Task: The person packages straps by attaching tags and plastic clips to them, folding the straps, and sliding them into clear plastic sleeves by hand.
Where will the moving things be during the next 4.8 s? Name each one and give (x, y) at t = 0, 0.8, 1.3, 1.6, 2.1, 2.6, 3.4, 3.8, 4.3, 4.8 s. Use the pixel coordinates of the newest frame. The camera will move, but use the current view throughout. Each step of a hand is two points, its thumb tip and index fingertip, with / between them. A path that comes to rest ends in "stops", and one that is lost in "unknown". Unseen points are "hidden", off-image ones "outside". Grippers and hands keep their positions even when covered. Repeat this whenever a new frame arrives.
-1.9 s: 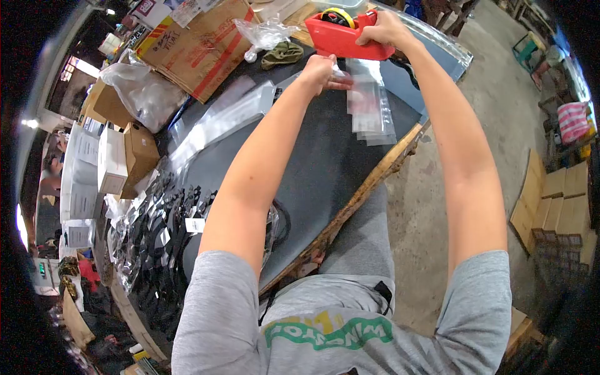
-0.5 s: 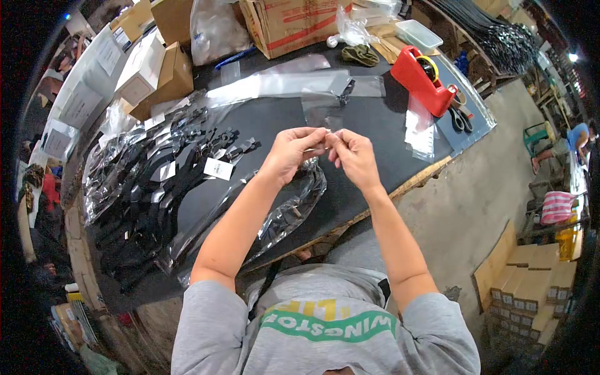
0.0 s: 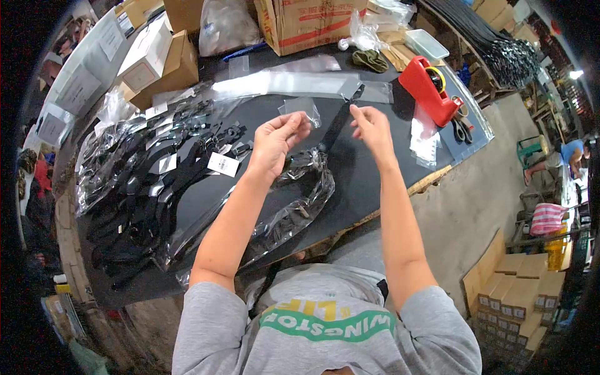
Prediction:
small clear plastic bag: (300, 112) (279, 80) (306, 98) (306, 72) (310, 50) (312, 41) (321, 58) (323, 58) (323, 45) (341, 49)
left hand: (297, 116)/(303, 116) (269, 84)/(276, 82) (318, 87)/(328, 96) (294, 59)/(297, 68) (309, 45)/(307, 52) (315, 36)/(311, 43) (321, 53)/(312, 56) (318, 36)/(323, 42) (316, 43)/(328, 50) (339, 41)/(348, 54)
right hand: (350, 107)/(352, 117) (355, 87)/(354, 82) (336, 106)/(326, 107) (347, 110)/(347, 92) (340, 121)/(339, 98) (335, 119)/(332, 104) (352, 113)/(344, 91) (335, 115)/(333, 94) (339, 123)/(354, 89) (356, 156)/(344, 149)

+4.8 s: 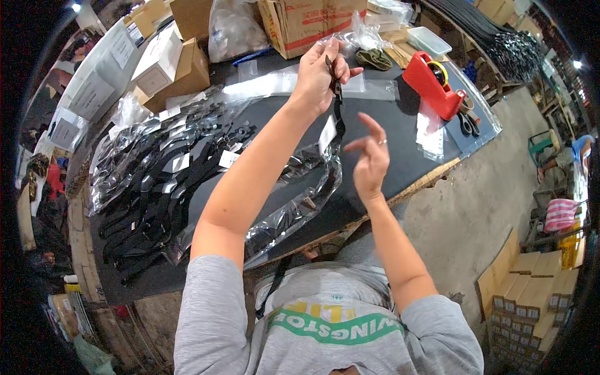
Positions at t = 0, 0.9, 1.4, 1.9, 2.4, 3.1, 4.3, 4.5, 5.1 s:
small clear plastic bag: (337, 45) (316, 64) (315, 60) (318, 63) (338, 55) (337, 46) (335, 45) (334, 46) (339, 54)
left hand: (334, 38)/(344, 49) (308, 58)/(314, 63) (306, 57)/(313, 58) (328, 64)/(331, 70) (346, 57)/(347, 63) (347, 65)/(345, 71) (345, 63)/(344, 70) (345, 61)/(344, 70) (347, 71)/(345, 77)
right hand: (360, 147)/(347, 140) (337, 97)/(328, 107) (331, 97)/(326, 109) (340, 96)/(330, 92) (342, 108)/(340, 96) (345, 99)/(353, 89) (362, 99)/(360, 102) (362, 98)/(359, 100) (355, 96)/(362, 93)

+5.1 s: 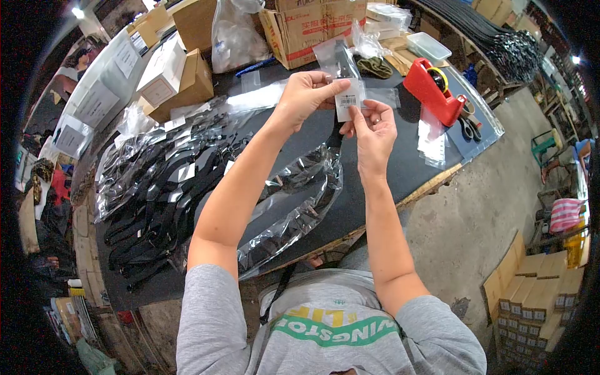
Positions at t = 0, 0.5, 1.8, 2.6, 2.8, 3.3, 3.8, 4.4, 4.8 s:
small clear plastic bag: (338, 66) (351, 66) (352, 115) (376, 115) (375, 115) (371, 120) (369, 122) stops
black hooked strap in clear sleeves: (331, 157) (333, 157) (335, 156) (344, 166) stops
left hand: (346, 82)/(345, 88) (351, 96)/(351, 93) (348, 133)/(336, 127) (338, 156)/(334, 156) (340, 157)/(335, 155) (341, 151)/(339, 146) (339, 153)/(342, 145) (342, 152)/(338, 146) (341, 156)/(344, 148)
right hand: (355, 107)/(362, 103) (344, 126)/(345, 123) (373, 133)/(359, 135) (369, 124)/(365, 123) (371, 124)/(366, 124) (367, 129)/(346, 132) (362, 139)/(348, 148) (350, 155)/(347, 156) (358, 152)/(352, 157)

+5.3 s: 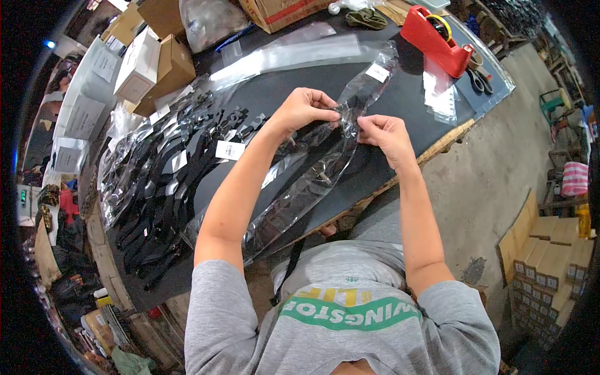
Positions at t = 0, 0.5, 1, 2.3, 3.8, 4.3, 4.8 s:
right hand: (361, 116)/(356, 122) (352, 120)/(350, 121) (394, 91)/(390, 95) (479, 52)/(473, 50) (403, 113)/(420, 75) (357, 104)/(371, 72) (349, 117)/(358, 87)

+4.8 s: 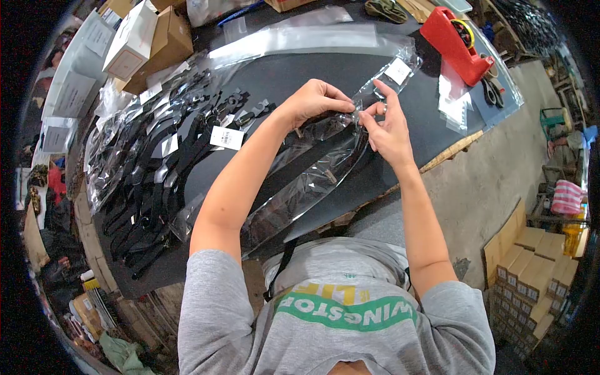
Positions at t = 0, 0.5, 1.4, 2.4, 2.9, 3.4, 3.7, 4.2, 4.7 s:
small clear plastic bag: (389, 80) (390, 78) (392, 79) (389, 78) (390, 77) (392, 76) (393, 76) (389, 77) (427, 40)
black hooked strap in clear sleeves: (357, 122) (355, 123) (355, 122) (360, 116) (359, 114) (361, 114) (358, 112) (360, 113) (323, 119)
left hand: (352, 108)/(350, 108) (351, 109)/(351, 108) (356, 109)/(352, 108) (352, 99)/(350, 100) (350, 96)/(348, 99) (352, 99)/(352, 101) (350, 96)/(349, 99) (350, 99)/(350, 100) (329, 98)/(335, 96)
right hand: (364, 115)/(377, 83) (361, 116)/(376, 87) (358, 114)/(379, 93) (394, 104)/(388, 110) (381, 105)/(368, 116) (382, 103)/(366, 107) (367, 98)/(365, 101) (401, 72)/(385, 83) (437, 36)/(427, 23)

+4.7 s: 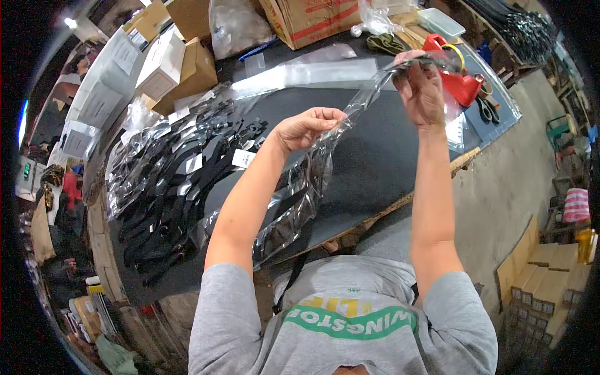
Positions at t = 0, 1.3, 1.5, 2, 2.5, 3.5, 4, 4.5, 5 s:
small clear plastic bag: (408, 67) (365, 73) (381, 94) (385, 102) stops
black hooked strap in clear sleeves: (328, 141) (343, 140) (361, 142) (366, 145) (365, 150) stops
left hand: (333, 123)/(339, 122) (331, 149)/(337, 123) (348, 142)/(352, 128) (359, 144)/(359, 131) (357, 134)/(360, 132) (353, 136)/(353, 134) stops
right hand: (414, 63)/(407, 53) (367, 51)/(371, 54) (385, 78)/(388, 81) (375, 136)/(365, 148) (372, 144)/(367, 147) (476, 69)/(477, 74) (490, 80)/(483, 79) (489, 82)/(483, 81) (483, 86)/(478, 83)

